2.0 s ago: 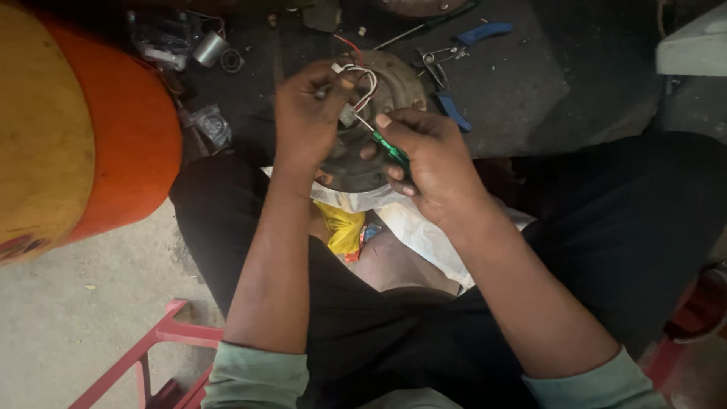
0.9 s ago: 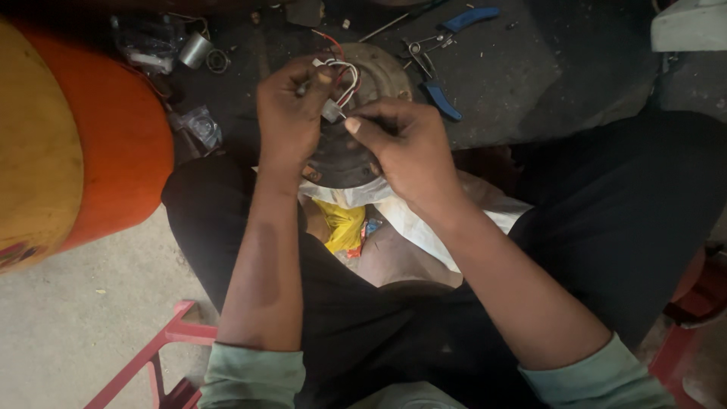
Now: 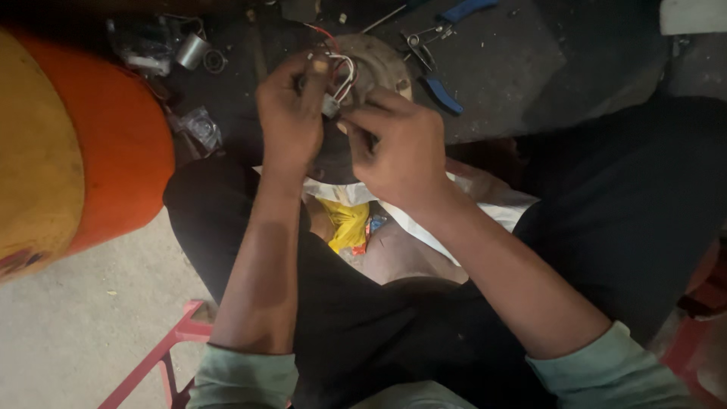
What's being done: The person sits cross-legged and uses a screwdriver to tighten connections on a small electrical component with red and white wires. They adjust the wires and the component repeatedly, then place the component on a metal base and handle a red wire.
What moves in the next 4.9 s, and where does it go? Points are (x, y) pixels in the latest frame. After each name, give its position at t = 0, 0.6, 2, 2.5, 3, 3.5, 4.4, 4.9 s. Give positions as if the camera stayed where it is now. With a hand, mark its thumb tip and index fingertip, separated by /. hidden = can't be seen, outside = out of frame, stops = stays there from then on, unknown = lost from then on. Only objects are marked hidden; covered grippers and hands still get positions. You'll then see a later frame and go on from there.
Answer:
green-handled screwdriver: (342, 112) (368, 122) (365, 120) (366, 115) (377, 125) (375, 122) (348, 110) (349, 111)
right hand: (350, 128)/(345, 118) (343, 125)/(372, 122) (349, 128)/(356, 120) (360, 129)/(357, 100) (356, 136)/(364, 118) (357, 133)/(366, 112) (359, 117)/(359, 131) (351, 120)/(354, 121)

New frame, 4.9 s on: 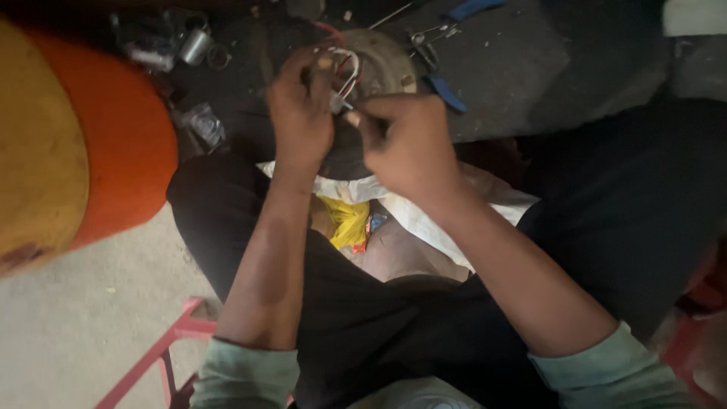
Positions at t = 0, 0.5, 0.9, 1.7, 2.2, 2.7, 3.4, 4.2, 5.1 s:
round metal fan motor housing: (350, 106) (350, 106) (350, 106) (350, 106) (350, 106) (350, 106) (350, 106) (357, 119) (359, 121)
left hand: (333, 36)/(337, 26) (332, 30)/(340, 28) (336, 32)/(344, 24) (332, 37)/(340, 31) (337, 32)/(343, 32) (334, 33)/(344, 29) (336, 32)/(344, 27) (305, 42)/(328, 88) (313, 45)/(334, 92)
right hand: (354, 118)/(356, 119) (363, 128)/(355, 115) (354, 127)/(362, 105) (359, 125)/(360, 116) (354, 119)/(362, 110) (357, 118)/(366, 114) (362, 126)/(366, 105) (358, 131)/(358, 105) (350, 121)/(369, 116)

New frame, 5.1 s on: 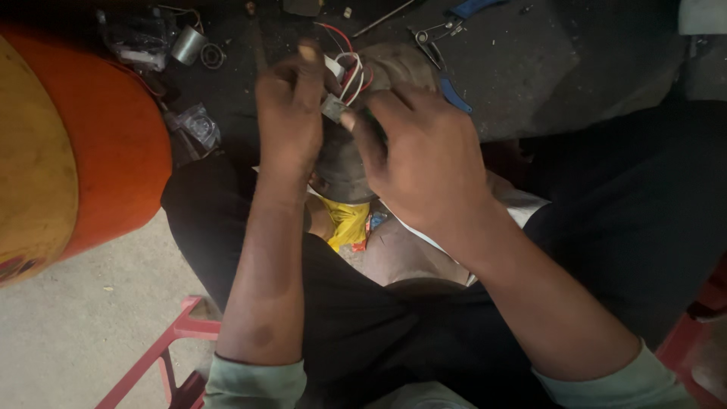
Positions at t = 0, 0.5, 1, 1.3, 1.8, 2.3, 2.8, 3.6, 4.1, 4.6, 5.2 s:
green-handled screwdriver: hidden hidden hidden hidden hidden (397, 117) (398, 124) (362, 111) (368, 118) (353, 113) (356, 122)
small white electrical component with red and white wires: (338, 90) (342, 90) (350, 91) (350, 90) (351, 88) (353, 89) (352, 91) (358, 90) (354, 88) (352, 89) (347, 92)
left hand: (313, 43)/(334, 91) (322, 49)/(337, 87) (324, 50)/(342, 83) (328, 49)/(344, 77) (329, 48)/(346, 81) (333, 51)/(350, 72) (330, 50)/(348, 82) (341, 53)/(354, 62) (334, 48)/(348, 68) (331, 56)/(342, 54) (329, 58)/(341, 70)
right hand: (352, 123)/(372, 118) (354, 125)/(354, 110) (368, 137)/(355, 117) (374, 137)/(372, 125) (384, 143)/(376, 130) (366, 134)/(375, 105) (371, 133)/(376, 112) (370, 107)/(372, 111) (367, 128)/(365, 119) (371, 140)/(360, 122) (359, 137)/(366, 128)

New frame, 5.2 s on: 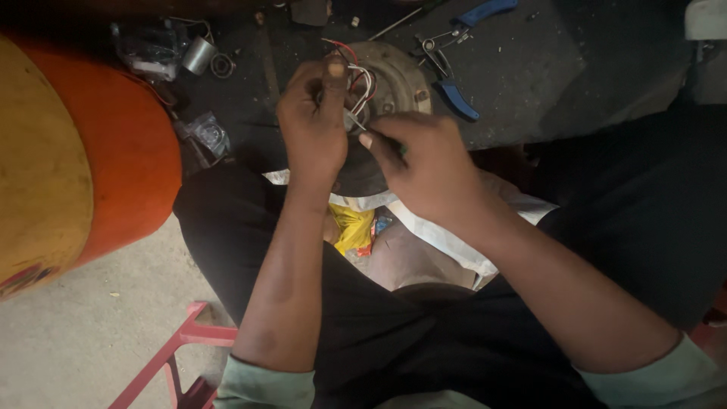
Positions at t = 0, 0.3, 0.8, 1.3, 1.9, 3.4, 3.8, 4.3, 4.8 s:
green-handled screwdriver: (363, 128) (361, 123) (366, 128) (382, 132) (445, 115) (422, 88) (422, 96) (419, 81) (430, 93)
left hand: (337, 66)/(348, 77) (326, 66)/(343, 83) (338, 68)/(351, 86) (326, 60)/(326, 71) (358, 77)/(351, 56) (378, 117)/(369, 116) (376, 120)/(368, 115) (380, 126)/(372, 111) (368, 150)/(364, 108)
right hand: (367, 144)/(373, 135) (370, 143)/(368, 125) (375, 144)/(385, 145) (392, 148)/(394, 132) (429, 130)/(434, 104) (397, 101)/(396, 94) (395, 108)/(398, 95) (389, 97)/(393, 89) (409, 120)/(410, 104)

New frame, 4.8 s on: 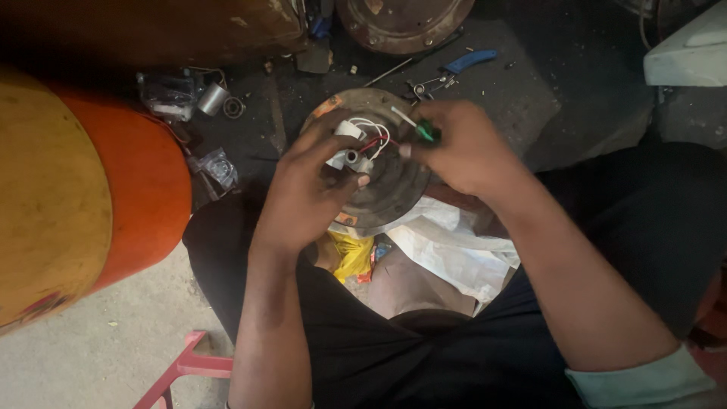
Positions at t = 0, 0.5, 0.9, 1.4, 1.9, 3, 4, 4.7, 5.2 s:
green-handled screwdriver: (423, 130) (424, 128) (412, 138) (407, 141) (407, 142) (400, 144) (395, 153) (367, 149) (363, 150)
left hand: (365, 182)/(362, 144) (358, 183)/(363, 149) (357, 186)/(363, 150) (353, 183)/(362, 149) (354, 187)/(371, 148) (369, 173)/(360, 135) (363, 180)/(361, 123) (361, 183)/(359, 115) (360, 180)/(361, 116)
right hand: (403, 154)/(405, 139) (404, 159)/(405, 144) (393, 166)/(390, 150) (381, 162)/(385, 145) (381, 162)/(383, 138) (376, 161)/(374, 150) (376, 170)/(371, 154) (387, 158)/(372, 145) (385, 161)/(370, 145)

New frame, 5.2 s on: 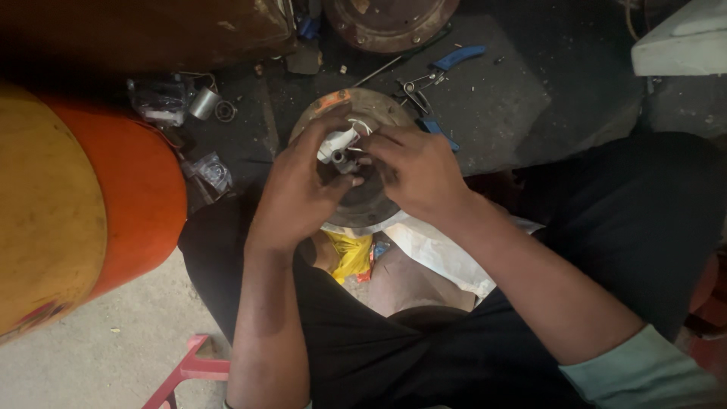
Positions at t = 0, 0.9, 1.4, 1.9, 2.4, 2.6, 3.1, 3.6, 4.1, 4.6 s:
green-handled screwdriver: (357, 150) (364, 158) (419, 132) (391, 168) (385, 166) (381, 163) (385, 165) (384, 164) (354, 148) (355, 150)
small white electrical component with red and white wires: (342, 148) (344, 148) (340, 138) (333, 131) stops
left hand: (354, 179)/(352, 116) (359, 182)/(352, 115) (355, 172)/(338, 120) (356, 162)/(333, 118) (347, 159)/(325, 117) (347, 158)/(324, 112) (342, 160)/(325, 122) (349, 158)/(329, 121) (342, 154)/(326, 108) (344, 157)/(328, 120)
right hand: (378, 160)/(362, 145) (380, 172)/(357, 150) (404, 151)/(413, 118) (381, 179)/(381, 155) (366, 171)/(374, 160) (366, 169)/(369, 166) (366, 173)/(369, 160) (364, 162)/(368, 153) (365, 155)/(379, 152) (364, 159)/(372, 155)

